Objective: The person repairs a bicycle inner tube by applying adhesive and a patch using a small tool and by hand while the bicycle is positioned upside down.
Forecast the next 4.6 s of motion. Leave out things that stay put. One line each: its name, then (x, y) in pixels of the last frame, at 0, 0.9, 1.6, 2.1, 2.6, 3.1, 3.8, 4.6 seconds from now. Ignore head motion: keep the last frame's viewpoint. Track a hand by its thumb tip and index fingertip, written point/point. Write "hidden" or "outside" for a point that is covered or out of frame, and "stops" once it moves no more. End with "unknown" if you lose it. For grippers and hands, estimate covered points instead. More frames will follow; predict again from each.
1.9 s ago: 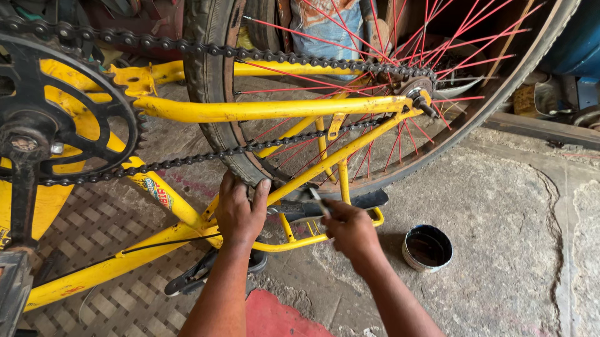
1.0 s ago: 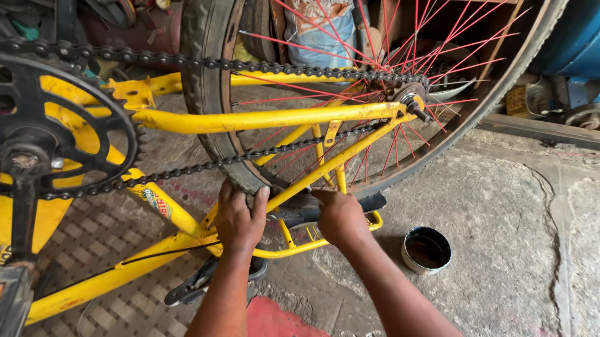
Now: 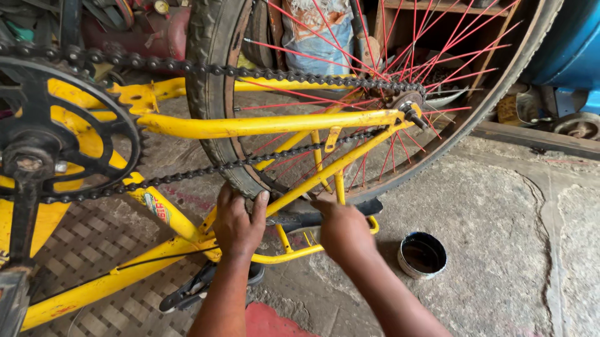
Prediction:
white toothbrush: (314, 198) (314, 197) (324, 204) (314, 198) (324, 199) (314, 203) (317, 207) (430, 244)
bicycle wheel with red spokes: (388, 92) (389, 89) (389, 89) (384, 87) (386, 89) (388, 89) (386, 90) (377, 86)
right hand: (335, 223)/(316, 203) (334, 223)/(315, 199) (332, 212)/(327, 199) (319, 212)/(317, 197) (336, 223)/(323, 201) (317, 225)/(319, 209) (317, 224)/(319, 206) (444, 251)/(438, 245)

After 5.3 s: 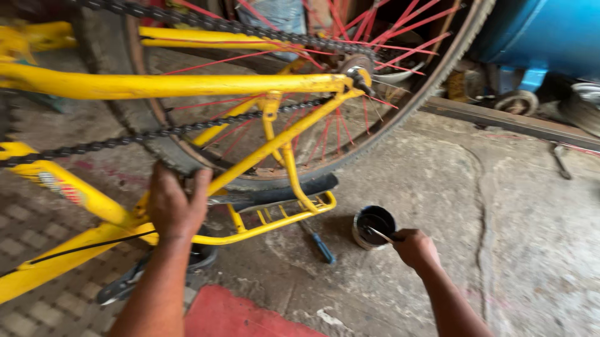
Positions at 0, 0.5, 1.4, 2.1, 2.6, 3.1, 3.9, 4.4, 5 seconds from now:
white toothbrush: (382, 236) (335, 217) (281, 190) (273, 176) (272, 177) (262, 175) (283, 195) (280, 192) (266, 189)
bicycle wheel with red spokes: (336, 58) (343, 60) (343, 63) (343, 62) (342, 64) (342, 62) (344, 64) (345, 67) (339, 65)
left hand: (205, 170)/(179, 159) (213, 173)/(197, 164) (212, 173)/(196, 164) (208, 170)/(183, 157) (210, 172)/(192, 160) (213, 174)/(196, 163) (212, 175)/(194, 163) (211, 176)/(195, 166) (209, 176)/(195, 168)
right hand: (395, 243)/(392, 237) (343, 230)/(334, 223) (288, 201)/(286, 188) (288, 196)/(283, 182) (286, 193)/(280, 181) (278, 191)/(267, 173) (292, 210)/(288, 192) (284, 203)/(284, 190) (273, 205)/(270, 192)

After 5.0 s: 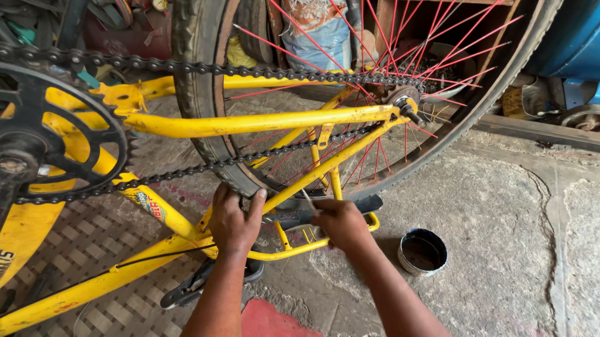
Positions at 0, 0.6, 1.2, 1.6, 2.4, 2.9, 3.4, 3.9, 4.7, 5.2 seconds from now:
white toothbrush: (311, 205) (303, 197) (315, 199) (318, 204) (321, 194) (317, 198) (316, 200) (317, 190) (317, 193) (309, 197)
right hand: (318, 220)/(315, 207) (311, 211)/(308, 198) (321, 213)/(319, 201) (321, 219)/(321, 203) (332, 212)/(325, 201) (330, 219)/(327, 202) (331, 210)/(321, 200) (330, 210)/(323, 197) (329, 217)/(322, 206) (318, 217)/(316, 202)

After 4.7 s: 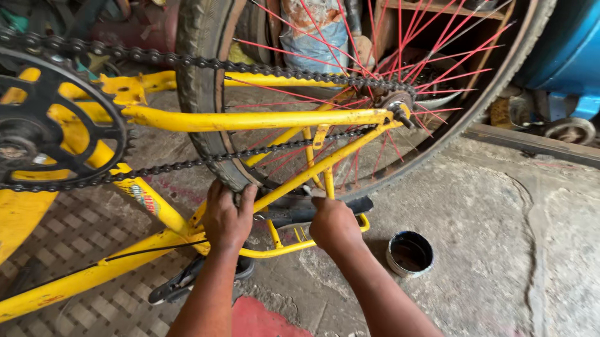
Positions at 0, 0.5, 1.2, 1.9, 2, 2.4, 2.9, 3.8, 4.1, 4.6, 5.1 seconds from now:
white toothbrush: (310, 193) (302, 196) (303, 203) (309, 193) (316, 196) (313, 191) (313, 205) (409, 254) (404, 262) (380, 235) (319, 209)
right hand: (322, 217)/(315, 206) (310, 216)/(309, 202) (316, 219)/(311, 202) (322, 211)/(314, 195) (329, 222)/(320, 204) (326, 216)/(317, 200) (321, 219)/(318, 205) (421, 264)/(414, 260) (415, 271)/(411, 266) (392, 248)/(384, 237) (324, 227)/(325, 206)

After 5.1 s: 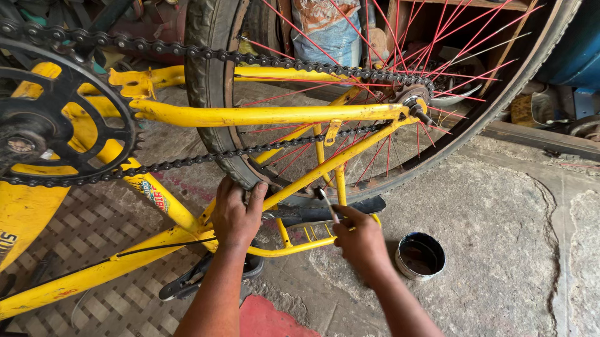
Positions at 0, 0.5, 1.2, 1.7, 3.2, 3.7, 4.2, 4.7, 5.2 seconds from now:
white toothbrush: (331, 209) (327, 207) (319, 202) (323, 217) (314, 189) (325, 210) (326, 200) (327, 206) (309, 198)
right hand: (336, 227)/(337, 206) (333, 219)/(331, 205) (327, 214)/(324, 201) (323, 213)/(317, 200) (332, 217)/(318, 194) (325, 217)/(321, 201) (341, 221)/(331, 204) (334, 225)/(331, 205) (323, 216)/(314, 200)

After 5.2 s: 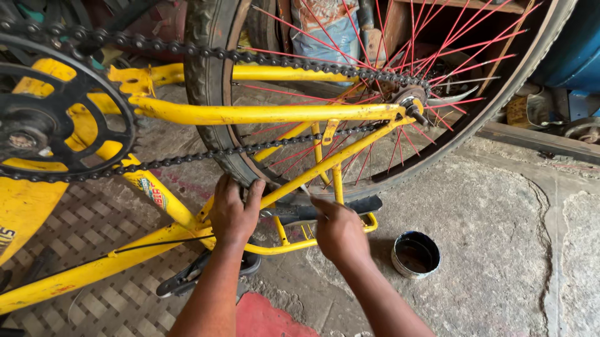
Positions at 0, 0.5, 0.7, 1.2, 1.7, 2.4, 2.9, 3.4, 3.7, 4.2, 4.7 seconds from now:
white toothbrush: (309, 195) (315, 192) (315, 196) (319, 197) (317, 190) (320, 190) (313, 203) (317, 195) (316, 192) (324, 206) (417, 249)
right hand: (322, 213)/(314, 197) (338, 216)/(320, 195) (335, 217)/(323, 198) (334, 210)/(324, 197) (331, 208)/(321, 196) (330, 207)/(326, 196) (320, 222)/(317, 203) (330, 216)/(321, 199) (337, 217)/(322, 198) (330, 228)/(330, 209) (425, 257)/(423, 247)

